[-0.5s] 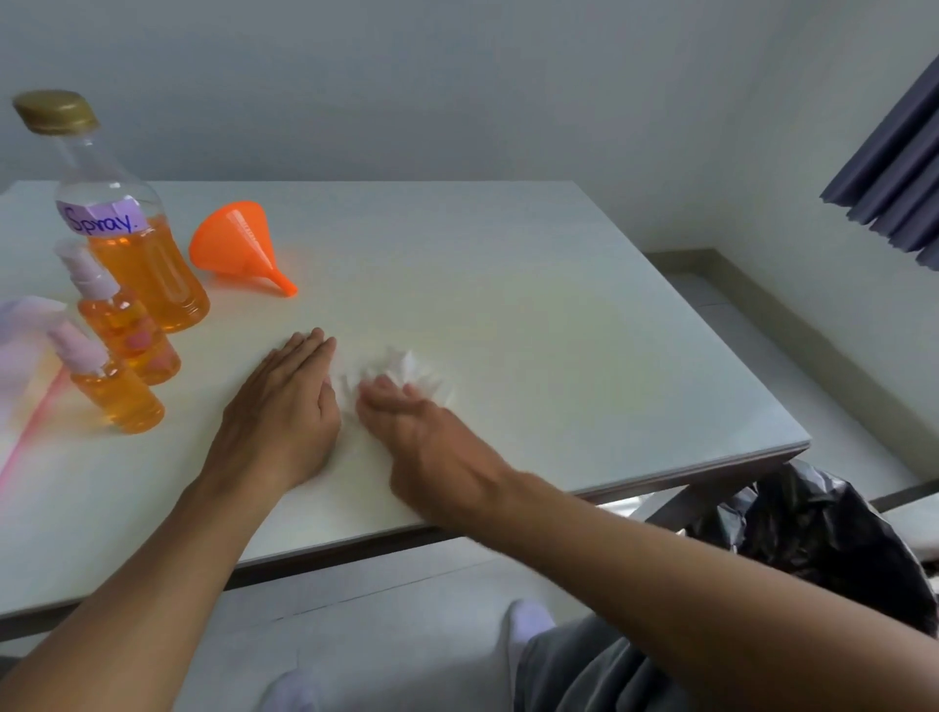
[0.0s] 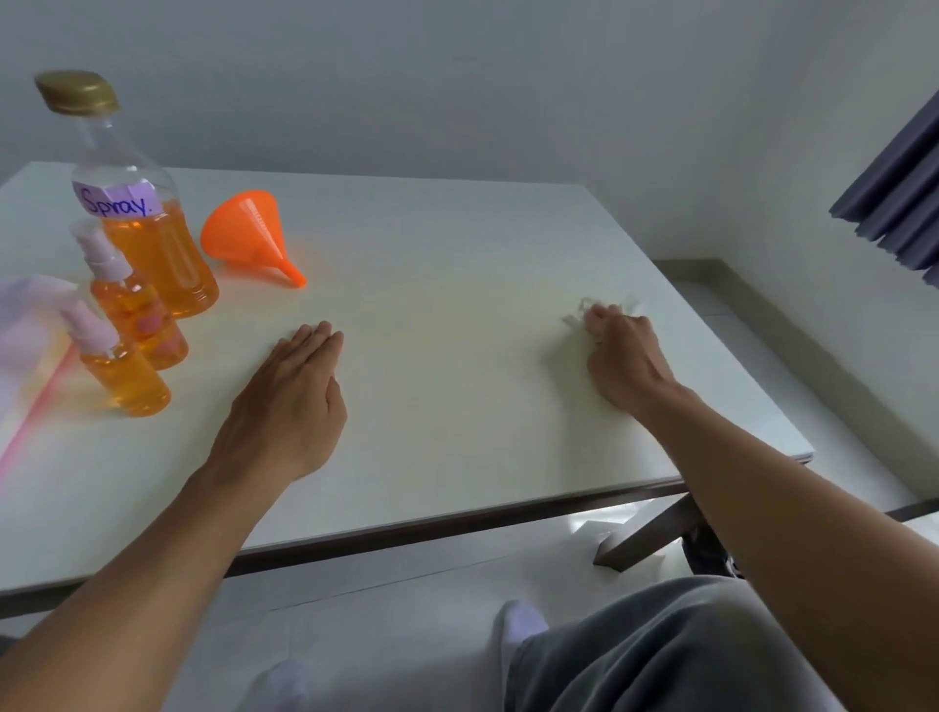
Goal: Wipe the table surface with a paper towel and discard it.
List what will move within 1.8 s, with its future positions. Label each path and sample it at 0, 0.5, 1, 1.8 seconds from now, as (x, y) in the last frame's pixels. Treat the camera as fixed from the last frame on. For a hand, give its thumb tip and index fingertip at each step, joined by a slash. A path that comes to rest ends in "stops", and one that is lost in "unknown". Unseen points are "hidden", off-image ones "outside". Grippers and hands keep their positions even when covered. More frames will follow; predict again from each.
crumpled white paper towel: (605, 311) (413, 324) (641, 383) (803, 533)
left hand: (330, 364)/(334, 324) (326, 364)/(330, 322) (467, 421)/(463, 384) (750, 446)/(735, 407)
right hand: (612, 342)/(585, 324) (444, 383)/(392, 342) (700, 379)/(652, 353) (821, 561)/(807, 535)

